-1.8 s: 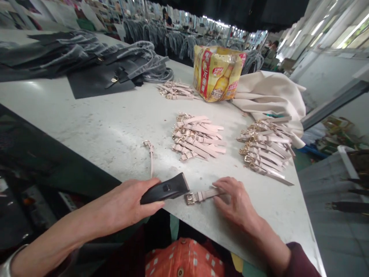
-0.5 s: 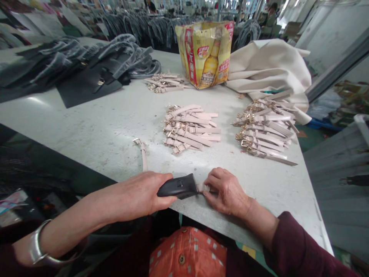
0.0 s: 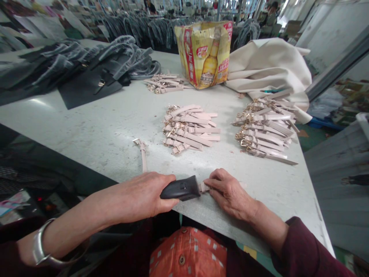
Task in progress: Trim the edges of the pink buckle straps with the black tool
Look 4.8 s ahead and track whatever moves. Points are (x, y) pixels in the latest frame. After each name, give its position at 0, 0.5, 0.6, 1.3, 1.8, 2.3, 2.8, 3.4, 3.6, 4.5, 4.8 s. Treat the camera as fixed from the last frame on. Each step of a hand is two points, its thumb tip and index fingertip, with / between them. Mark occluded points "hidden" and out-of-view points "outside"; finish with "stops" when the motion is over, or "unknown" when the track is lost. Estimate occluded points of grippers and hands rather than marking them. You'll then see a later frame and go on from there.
black electric trimmer: (178, 189) (176, 188) (176, 189) (196, 185) (184, 187) (184, 185) (194, 190) (191, 184) (199, 183) (196, 170) (181, 172)
pink buckle strap: (206, 187) (205, 187) (205, 186) (217, 186) (209, 186) (211, 186) (213, 187) (215, 184) (218, 183) (217, 182) (213, 182)
left hand: (176, 199)/(171, 202) (174, 197)/(170, 201) (174, 197)/(170, 200) (190, 195)/(184, 197) (180, 197)/(175, 199) (181, 194)/(175, 197) (192, 202)/(187, 198) (190, 194)/(186, 191) (196, 192)/(192, 190) (193, 177)/(188, 178) (180, 181)/(172, 183)
right hand: (212, 190)/(202, 191) (209, 189)/(205, 190) (211, 189)/(206, 189) (216, 189)/(211, 192) (216, 190)/(210, 190) (216, 190)/(210, 189) (215, 191)/(208, 189) (216, 188)/(208, 165) (217, 188)/(209, 163) (218, 187)/(209, 164) (218, 188)/(209, 171)

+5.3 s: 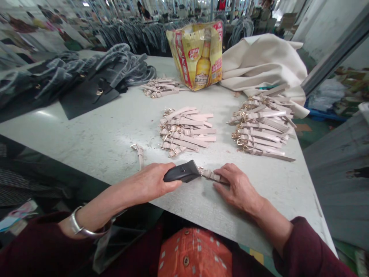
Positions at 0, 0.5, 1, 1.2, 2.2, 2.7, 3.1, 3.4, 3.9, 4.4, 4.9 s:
black electric trimmer: (180, 173) (176, 185) (188, 199) (189, 195) (184, 192) (151, 188) (120, 183) (93, 180) (119, 187) (164, 192) (168, 188)
pink buckle strap: (216, 177) (208, 192) (215, 194) (217, 193) (211, 192) (252, 136) (247, 130) hidden hidden hidden hidden
pink buckle strap: (141, 156) (141, 156) (141, 156) (141, 156) (141, 156) (141, 156) (141, 156) (141, 156) (169, 165) (195, 186) (196, 185)
left hand: (180, 181)/(175, 183) (172, 197)/(166, 199) (184, 210)/(179, 211) (186, 205)/(179, 207) (180, 202)/(177, 202) unknown
right hand: (217, 184)/(212, 178) (216, 190)/(210, 195) (218, 195)/(220, 199) (220, 199)/(219, 195) (212, 194)/(211, 193) (242, 142)/(243, 137) (221, 134)/(222, 124) (156, 163)/(156, 157) (185, 165)/(176, 166) (212, 193)/(200, 189) (201, 188)/(197, 187)

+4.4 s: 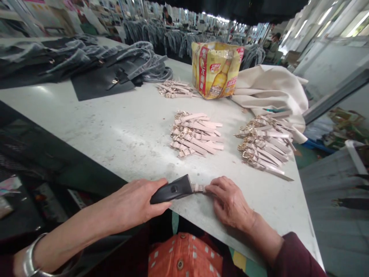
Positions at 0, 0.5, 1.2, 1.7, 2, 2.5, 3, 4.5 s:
black electric trimmer: (171, 190) (177, 186) (184, 186) (186, 186) (186, 187) (184, 187) (192, 185) (201, 184)
pink buckle strap: (202, 189) (204, 188) (211, 190) (208, 190) (208, 189) (211, 190) (214, 190) (221, 190)
left hand: (169, 203)/(162, 203) (175, 196)/(169, 199) (180, 195)/(175, 196) (182, 196)/(176, 197) (182, 196)/(177, 197) (181, 196)/(178, 198) (188, 195)/(182, 197) (200, 192)/(192, 192)
right hand: (215, 198)/(204, 192) (205, 191)/(201, 190) (216, 196)/(209, 193) (207, 191)/(206, 196) (211, 196)/(212, 199) (213, 194)/(209, 193) (212, 195)/(209, 194) (214, 196)/(208, 175)

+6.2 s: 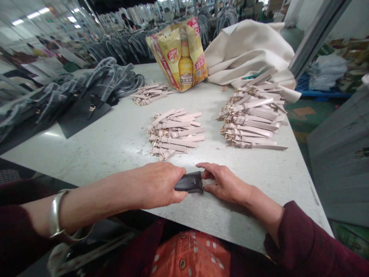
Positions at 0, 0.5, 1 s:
black electric trimmer: (185, 182) (188, 181) (167, 181)
left hand: (183, 193)/(178, 191) (185, 193)/(179, 191) (165, 189)/(161, 191)

